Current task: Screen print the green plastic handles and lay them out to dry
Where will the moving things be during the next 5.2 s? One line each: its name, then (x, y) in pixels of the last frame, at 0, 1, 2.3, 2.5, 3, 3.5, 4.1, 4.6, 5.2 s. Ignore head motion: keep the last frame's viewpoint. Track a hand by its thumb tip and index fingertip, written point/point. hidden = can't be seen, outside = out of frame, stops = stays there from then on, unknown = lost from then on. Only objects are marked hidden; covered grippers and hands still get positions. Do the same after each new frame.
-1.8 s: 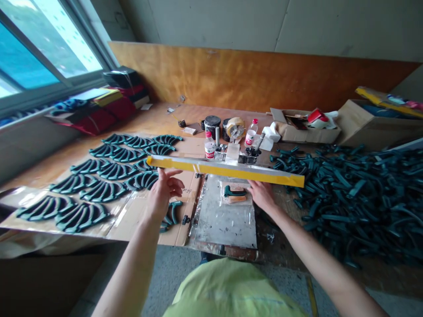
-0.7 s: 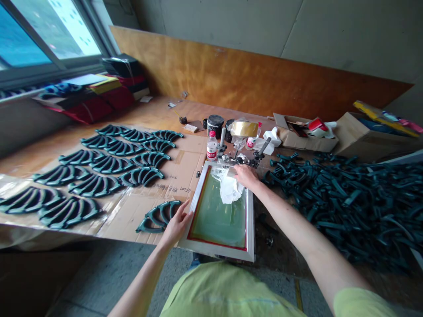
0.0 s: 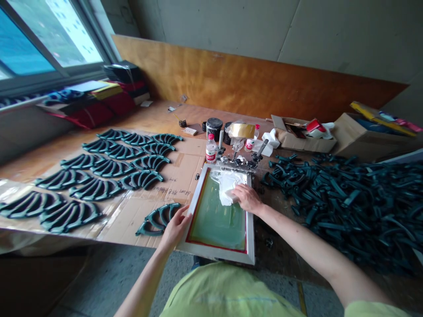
screen printing frame: (220, 213) (248, 154) (248, 154) (248, 154) (248, 154) (248, 154) (248, 154) (225, 214) (221, 210)
small squeegee: (231, 193) hidden hidden hidden hidden hidden hidden (235, 165) (236, 177)
green plastic handle: hidden (234, 195) (138, 237) hidden hidden hidden hidden hidden hidden
bunch of green handles: (161, 219) (161, 219) (161, 219) (157, 223) (153, 210) (122, 201) stops
green plastic handle: hidden hidden (264, 223) (264, 223) (265, 224) (268, 213) (232, 196) hidden hidden
left hand: (191, 213)/(189, 207) (200, 173)/(203, 174) (141, 234)/(146, 243) (162, 223)/(151, 225) (167, 218)/(158, 213) (135, 208)/(126, 201) (185, 155)/(189, 158) (190, 194)/(194, 192) (195, 206)/(194, 200)
right hand: (238, 195)/(233, 195) (240, 199)/(238, 196) (264, 227)/(265, 224) (264, 227)/(264, 224) (266, 227)/(266, 224) (267, 216)/(267, 213) (231, 200)/(228, 194) (256, 181)/(253, 177) (238, 180)/(238, 178)

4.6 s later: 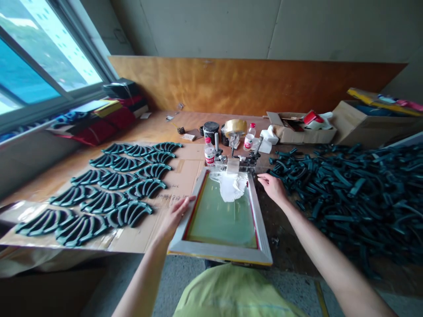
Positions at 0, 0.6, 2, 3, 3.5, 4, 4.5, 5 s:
screen printing frame: (223, 214) (222, 211) hidden (226, 151) (226, 151) (223, 206) (222, 211) (221, 213)
small squeegee: (233, 166) (235, 177) (234, 161) (234, 161) (234, 161) (234, 161) (232, 182) (232, 193)
green plastic handle: hidden hidden hidden (302, 201) (237, 194) hidden hidden hidden
left hand: (190, 198)/(195, 196) (197, 209)/(197, 204) unknown
right hand: (255, 180)/(252, 175) (238, 180)/(237, 179) (254, 162)/(255, 157) (306, 201)/(300, 203) (237, 198)/(232, 194) (253, 185)/(250, 187) (236, 186)/(234, 186) (239, 195)/(234, 196)

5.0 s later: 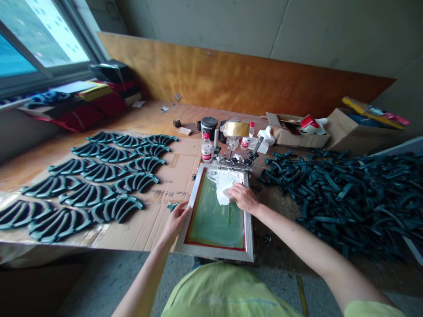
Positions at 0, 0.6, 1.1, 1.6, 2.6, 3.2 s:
screen printing frame: (218, 211) (227, 185) (226, 149) (226, 149) (225, 201) (218, 210)
small squeegee: (229, 192) (232, 159) (232, 159) (232, 159) (232, 159) (232, 192)
green plastic handle: hidden hidden (215, 203) (161, 219) hidden (159, 216)
left hand: (191, 207)/(191, 203) (173, 166)/(188, 170) (215, 205)/(219, 211) (164, 217)/(163, 229) (178, 182)/(187, 182) (191, 207)/(191, 202)
right hand: (235, 194)/(230, 195) (253, 166)/(253, 163) (219, 211)/(220, 209) (293, 194)/(293, 189) (253, 180)/(249, 176) (236, 192)/(232, 194)

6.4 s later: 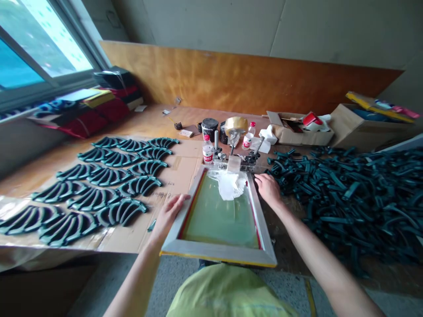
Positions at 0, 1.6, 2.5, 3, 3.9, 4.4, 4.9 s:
screen printing frame: (221, 214) (228, 156) (229, 151) (229, 151) (221, 213) stops
small squeegee: (234, 165) hidden hidden hidden (233, 175) (231, 190) (235, 167)
green plastic handle: hidden (233, 196) (147, 242) (151, 237) stops
green plastic handle: hidden hidden (285, 190) (238, 195) hidden hidden hidden
left hand: (185, 195)/(188, 194) (176, 150)/(188, 160) (149, 237)/(161, 243) (166, 186)/(169, 191) (191, 213)/(189, 206) (191, 214)/(190, 208) (184, 206)/(186, 201)
right hand: (252, 180)/(248, 177) (252, 180)/(253, 178) (288, 193)/(286, 192) (243, 197)/(237, 194) (233, 179)/(232, 175) (237, 194)/(233, 196) (237, 170)/(234, 155)

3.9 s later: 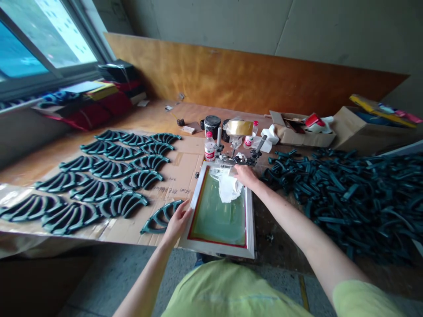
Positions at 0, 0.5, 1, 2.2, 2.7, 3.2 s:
screen printing frame: (221, 209) (221, 209) (220, 209) (248, 149) stops
small squeegee: (234, 172) (232, 187) (237, 164) hidden hidden hidden
left hand: (192, 208)/(190, 201) (192, 208)/(191, 203) (185, 200)/(188, 195) (153, 231)/(162, 232) (146, 232)/(154, 241) (179, 212)/(167, 218)
right hand: (235, 176)/(233, 172) (238, 191)/(234, 193) (238, 167)/(236, 152) (272, 187)/(270, 186) unknown

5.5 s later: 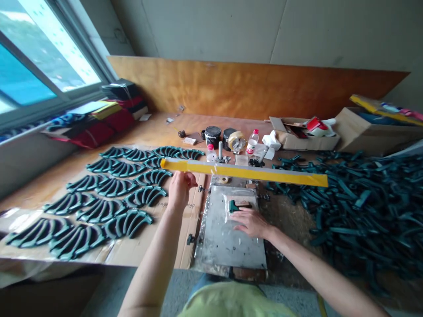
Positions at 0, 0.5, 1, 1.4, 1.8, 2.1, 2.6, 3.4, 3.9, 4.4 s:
screen printing frame: (241, 173) (229, 229) (227, 226) (226, 226) (226, 225) (227, 227) (237, 185) (241, 174) (241, 174) (232, 228)
small squeegee: (241, 160) (241, 160) (240, 193) (234, 197) (241, 200) (241, 198) (240, 166) stops
green plastic handle: (239, 207) hidden hidden hidden hidden hidden (238, 208) (215, 216) (193, 223) hidden
green plastic handle: hidden hidden hidden hidden hidden hidden hidden (292, 194) (245, 207) hidden
left hand: (187, 169)/(192, 174) (199, 216)/(197, 206) (200, 217)/(200, 210) (200, 218)/(200, 211) (200, 218)/(200, 212) (201, 217)/(200, 211) (183, 170)/(196, 173) unknown
right hand: (234, 226)/(229, 217) (250, 187)/(248, 174) (243, 197)/(242, 194) (239, 199)/(236, 199) (243, 203)/(241, 205) (239, 203)/(235, 197) (252, 197)/(253, 193) (295, 197)/(293, 196) (251, 210)/(246, 206) (258, 196)/(254, 193)

